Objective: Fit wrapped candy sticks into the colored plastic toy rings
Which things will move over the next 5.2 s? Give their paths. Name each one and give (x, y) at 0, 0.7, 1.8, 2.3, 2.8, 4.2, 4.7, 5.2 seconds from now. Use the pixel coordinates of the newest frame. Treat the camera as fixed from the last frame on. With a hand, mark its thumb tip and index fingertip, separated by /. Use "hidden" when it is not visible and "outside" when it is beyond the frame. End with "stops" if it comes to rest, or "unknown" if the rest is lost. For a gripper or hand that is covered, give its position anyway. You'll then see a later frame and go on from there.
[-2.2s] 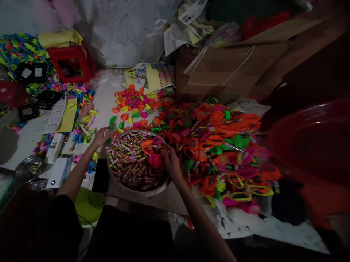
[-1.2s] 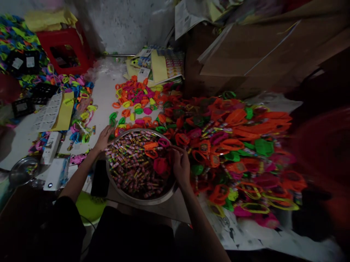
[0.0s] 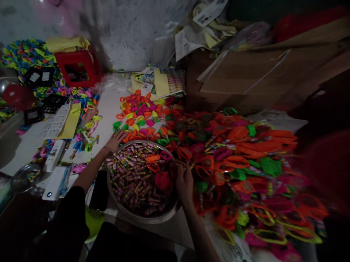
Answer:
bunch of colored plastic rings: hidden (127, 133) (165, 174) (151, 202) (117, 217) hidden (108, 215) (110, 215)
left hand: (123, 146)/(126, 133) (130, 137)/(130, 128) (159, 182)/(170, 168) (156, 210)/(153, 192) (123, 219)/(117, 203) unknown
right hand: (180, 165)/(175, 162) (178, 164)/(175, 162) (192, 178)/(185, 172) (171, 193)/(168, 189) unknown

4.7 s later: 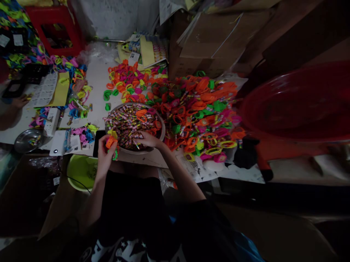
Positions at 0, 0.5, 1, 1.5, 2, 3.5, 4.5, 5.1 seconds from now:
right hand: (134, 140)/(132, 137) (133, 148)/(134, 149) (136, 143)/(134, 140) (156, 132)/(159, 135) (148, 140)/(149, 140) (139, 142)/(138, 143) (143, 143)/(141, 144) (141, 144)/(138, 145)

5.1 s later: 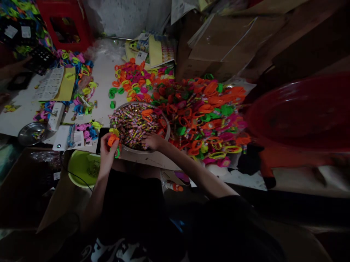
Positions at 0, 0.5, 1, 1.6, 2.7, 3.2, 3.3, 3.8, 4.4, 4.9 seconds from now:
bunch of colored plastic rings: (114, 140) (112, 140) (113, 140) (113, 140) (96, 138) (90, 139) (90, 138) (121, 132) (152, 124) hidden
bundle of wrapped candy sticks: hidden hidden hidden hidden hidden hidden hidden (158, 128) (171, 130) (166, 130)
left hand: (117, 140)/(111, 134) (116, 140)/(110, 134) (115, 140)/(109, 134) (115, 140)/(109, 134) (98, 137)/(93, 133) (91, 138)/(87, 136) (91, 138)/(86, 135) (127, 133)/(120, 126) (157, 133)/(155, 121) (157, 132)/(157, 123)
right hand: (145, 143)/(142, 144) (144, 142)/(140, 133) (141, 143)/(135, 136) (136, 144)/(131, 143) (139, 144)/(129, 142) (137, 145)/(129, 143) (137, 145)/(130, 144) (149, 134)/(148, 126) (172, 128)/(176, 126) (161, 127)/(163, 124)

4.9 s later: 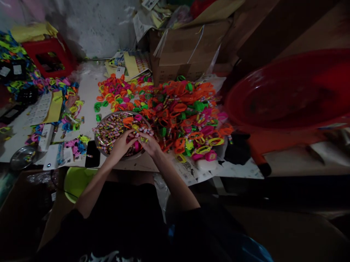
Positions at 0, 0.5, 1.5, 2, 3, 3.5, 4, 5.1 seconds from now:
bundle of wrapped candy sticks: (144, 136) (138, 137) (131, 134) (133, 134) (130, 150) (129, 148) (131, 147) (129, 151)
left hand: (136, 139)/(135, 131) (130, 138)/(128, 137) (125, 139)/(126, 137) (128, 147)/(124, 134) (131, 159)/(133, 142) (131, 159)/(127, 135) (127, 155)/(128, 138) (128, 159)/(129, 141)
right hand: (138, 134)/(140, 131) (131, 138)/(132, 134) (123, 138)/(123, 134) (126, 137)/(127, 134) (122, 156)/(121, 149) (121, 151)/(122, 145) unknown

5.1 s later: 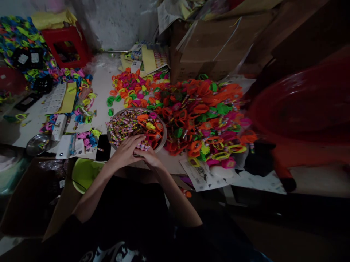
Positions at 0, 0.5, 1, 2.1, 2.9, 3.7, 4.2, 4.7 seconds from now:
bundle of wrapped candy sticks: (144, 148) (152, 144) (139, 157) (158, 167) (157, 163) (152, 172) (149, 174) (149, 177)
green plastic toy ring: hidden (132, 149) (132, 149) (135, 148) (137, 160) (135, 165) (139, 167) (137, 168)
left hand: (142, 156)/(145, 138) (107, 149)/(109, 142) (114, 158)/(113, 155) (138, 150)/(132, 149) (140, 160)/(134, 160) (142, 164)/(139, 160) (142, 168)/(143, 164) (142, 169)/(141, 168)
right hand: (134, 151)/(135, 143) (141, 145)/(146, 139) (129, 158)/(132, 155) (150, 167)/(154, 163) (148, 165)/(152, 157) (154, 172)/(145, 163) (151, 174)/(144, 170) (152, 176)/(144, 171)

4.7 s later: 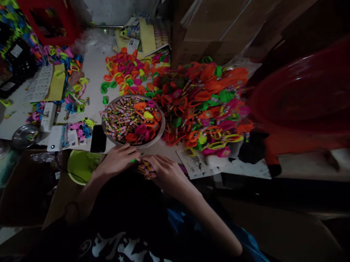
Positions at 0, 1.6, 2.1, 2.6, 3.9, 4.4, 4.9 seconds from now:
bundle of wrapped candy sticks: (146, 169) (285, 16) (269, 42) (150, 138) (158, 153) (153, 158) (152, 162)
orange plastic toy ring: (131, 138) (131, 138) (131, 138) (129, 136) (139, 147) (143, 149) hidden
right hand: (150, 168)/(141, 164) (275, 29)/(290, 6) (247, 58)/(252, 46) (148, 141)/(148, 137) (158, 156)/(154, 146) (156, 158)/(149, 152) (157, 160)/(148, 157)

